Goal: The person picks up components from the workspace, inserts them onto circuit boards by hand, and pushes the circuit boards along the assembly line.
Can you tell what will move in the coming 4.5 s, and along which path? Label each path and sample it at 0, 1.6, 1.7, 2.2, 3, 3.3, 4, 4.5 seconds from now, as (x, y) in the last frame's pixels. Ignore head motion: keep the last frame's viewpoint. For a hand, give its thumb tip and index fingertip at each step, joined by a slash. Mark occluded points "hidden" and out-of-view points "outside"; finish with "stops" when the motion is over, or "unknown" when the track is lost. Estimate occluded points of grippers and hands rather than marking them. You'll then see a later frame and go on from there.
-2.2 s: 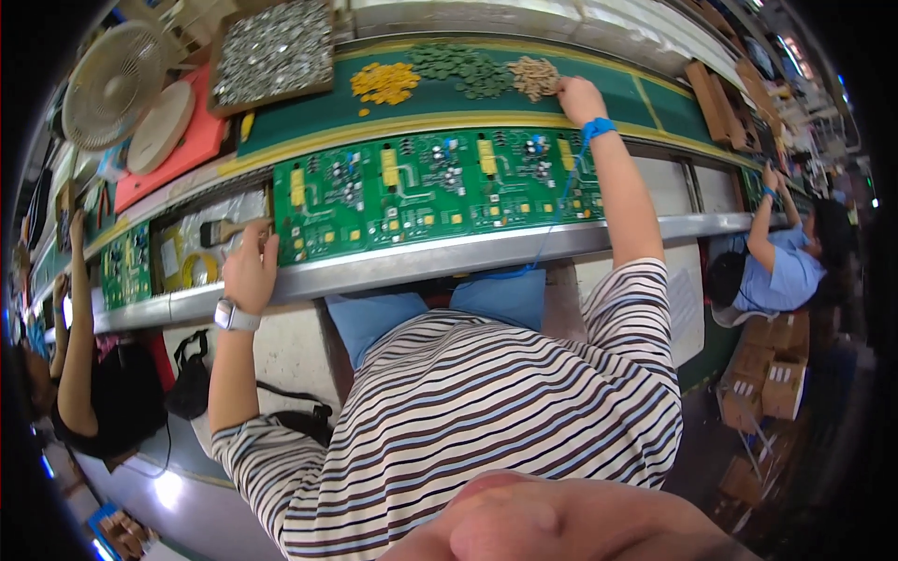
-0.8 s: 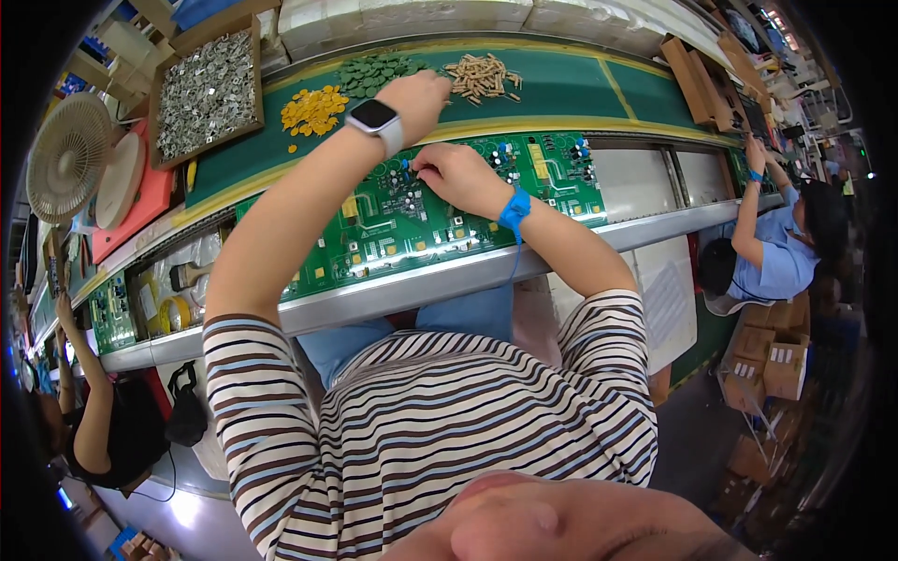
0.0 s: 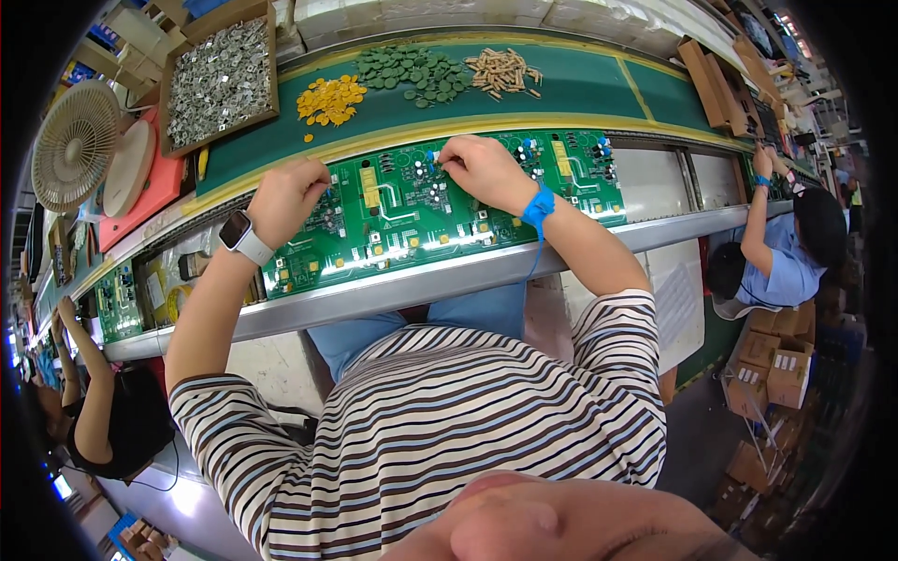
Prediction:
green circuit board panel: (359, 215) (359, 215) (359, 215) (359, 215) (373, 204) (451, 184) (639, 194) (639, 194)
green circuit board panel: (550, 180) (550, 180) (550, 180) (550, 180) (554, 196) (633, 196) (716, 228) (716, 228)
left hand: (319, 185)/(321, 179) (336, 185)/(340, 179) (337, 185)/(341, 178) (345, 183)/(347, 180) (316, 175)/(321, 160) (222, 224)/(221, 204) (269, 293)/(252, 254) (123, 322)/(112, 335)

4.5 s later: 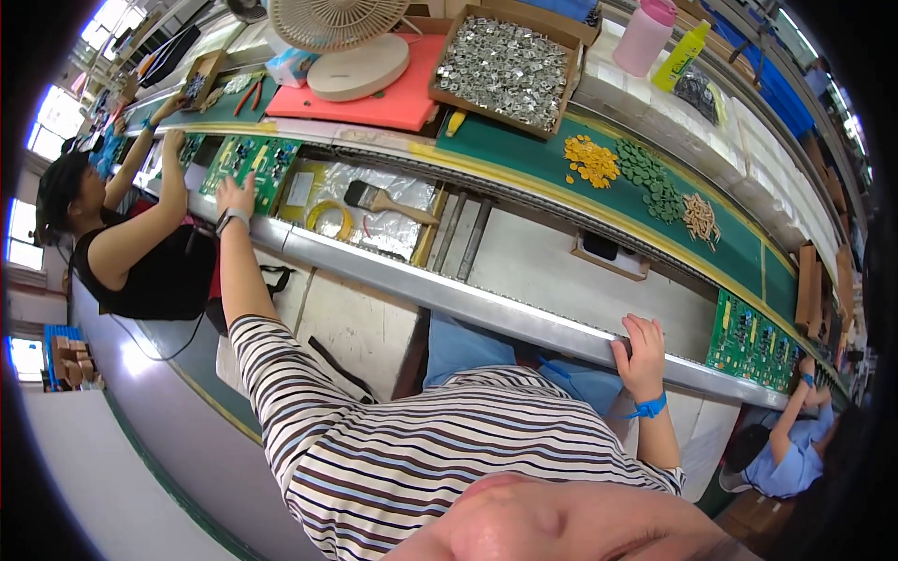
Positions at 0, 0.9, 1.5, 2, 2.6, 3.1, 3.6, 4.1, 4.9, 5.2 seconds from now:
green circuit board panel: (250, 171) (357, 177) (493, 217) (519, 248) stops
left hand: (252, 174)/(226, 176) (340, 206)/(321, 178) (464, 280)/(461, 228) (561, 196)/(564, 187) (563, 173)/(564, 168) (451, 241)/(450, 235) (422, 259)/(416, 254) stops
right hand: (615, 343)/(627, 320) (597, 284)/(590, 275) (605, 255)/(600, 240) (604, 182)/(604, 181) (517, 279)/(516, 275) (512, 293)/(511, 291) (521, 295)/(520, 295) stops

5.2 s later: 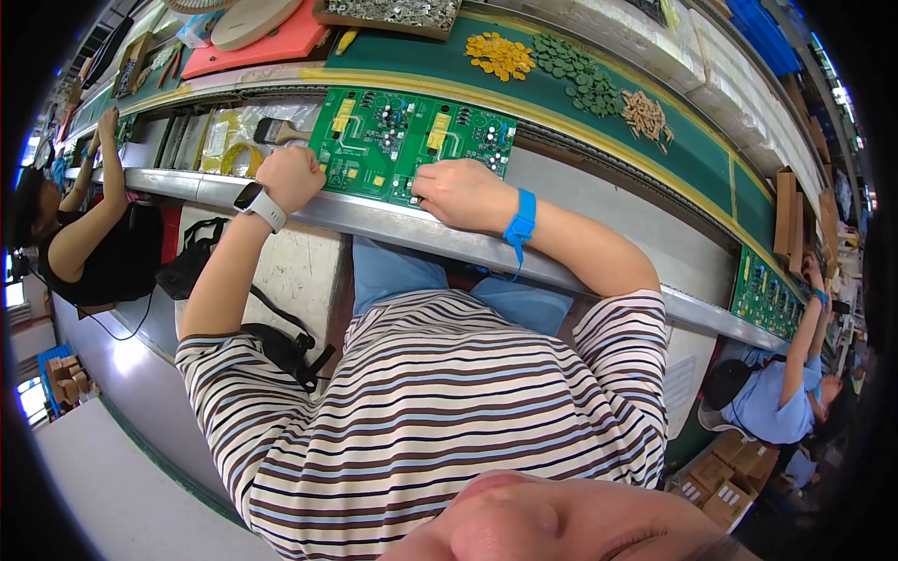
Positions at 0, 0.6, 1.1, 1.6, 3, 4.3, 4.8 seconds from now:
left hand: (315, 174)/(310, 175) (327, 173)/(320, 176) (376, 28)/(368, 27) outside (349, 149)/(354, 140) (540, 107)/(563, 89) (400, 124)/(414, 105)
right hand: (428, 202)/(430, 197) (433, 61)/(432, 59) (448, 13)/(445, 11) (429, 124)/(421, 114) (586, 98)/(585, 79) (610, 87)/(610, 76) (491, 139)/(481, 125)

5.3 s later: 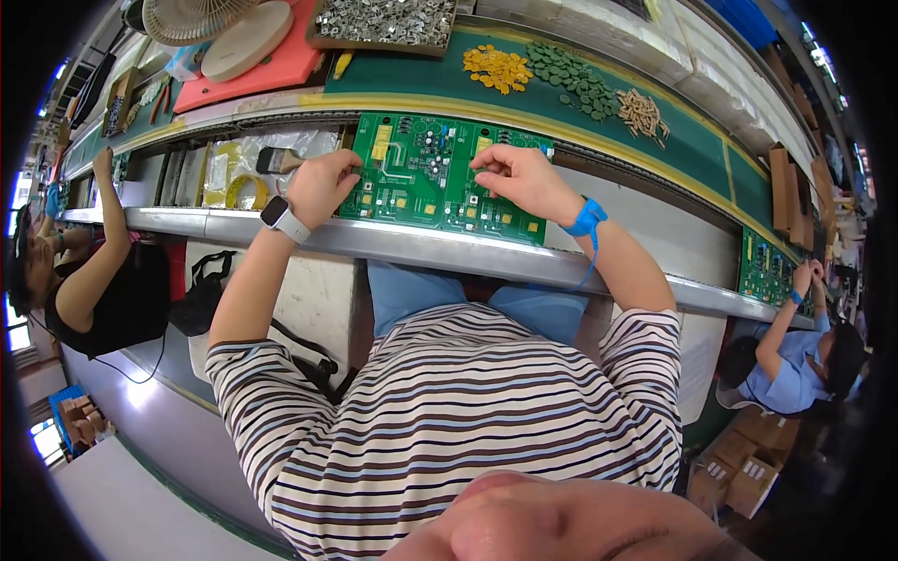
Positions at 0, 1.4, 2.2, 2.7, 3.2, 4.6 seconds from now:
left hand: (354, 177)/(356, 165) (364, 185)/(372, 171) (387, 171)/(393, 159) (426, 190)/(444, 160) (411, 209)/(416, 166) (422, 213)/(418, 168)
right hand: (479, 180)/(474, 171) (479, 194)/(479, 190) (529, 170)/(525, 166) (658, 146)/(662, 149) (613, 175)/(612, 169) (620, 172)/(620, 161)

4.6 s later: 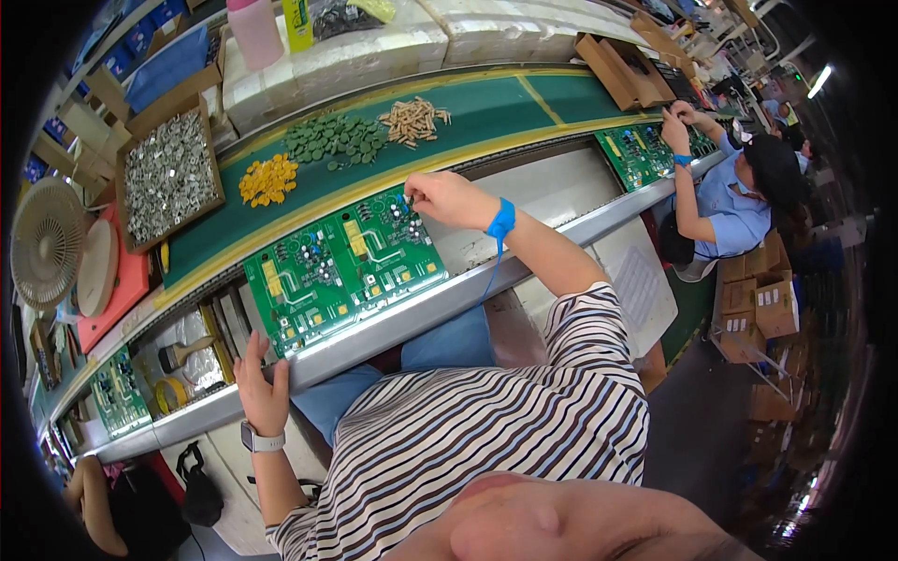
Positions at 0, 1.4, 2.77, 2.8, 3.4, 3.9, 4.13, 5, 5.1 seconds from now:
green circuit board panel: (345, 268) (407, 242) (409, 249) (409, 249) (409, 249) (409, 249) (431, 247) (553, 199) (553, 199)
green circuit board panel: (119, 394) (119, 394) (119, 394) (119, 394) (119, 394) (119, 398) (118, 392) (189, 361) (205, 354)
left hand: (280, 364)/(253, 334) (374, 361)/(347, 315) (374, 361)/(348, 315) (374, 361)/(348, 315) (345, 372)/(317, 325) (120, 399)/(108, 407) (123, 401)/(111, 407) (228, 394)/(194, 366) (238, 387)/(207, 355)

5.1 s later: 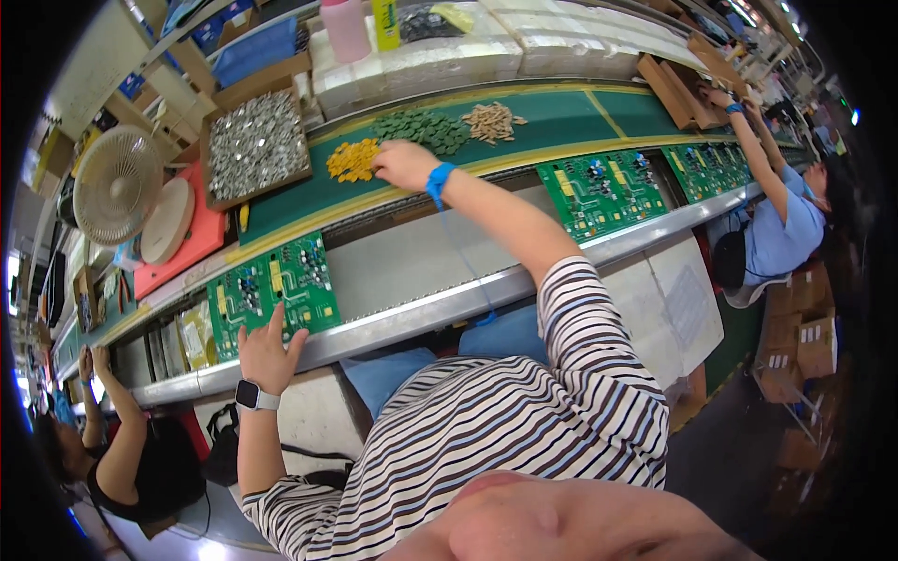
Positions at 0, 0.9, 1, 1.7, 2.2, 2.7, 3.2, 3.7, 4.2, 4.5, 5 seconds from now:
left hand: (299, 331)/(275, 300) (331, 178)/(327, 176) (333, 177)/(333, 179) (292, 221)/(299, 214) (244, 348)/(242, 346) (251, 367)/(248, 367) (245, 358)/(245, 361) stops
right hand: (378, 173)/(376, 168) (354, 256)/(350, 256) (346, 283)/(342, 282) (306, 342)/(305, 339) (308, 344)/(308, 340) (309, 343)/(307, 341) (316, 339)/(315, 340) (317, 337)/(318, 337) (318, 334)/(318, 334) (299, 303)/(299, 301) (281, 165)/(279, 161)

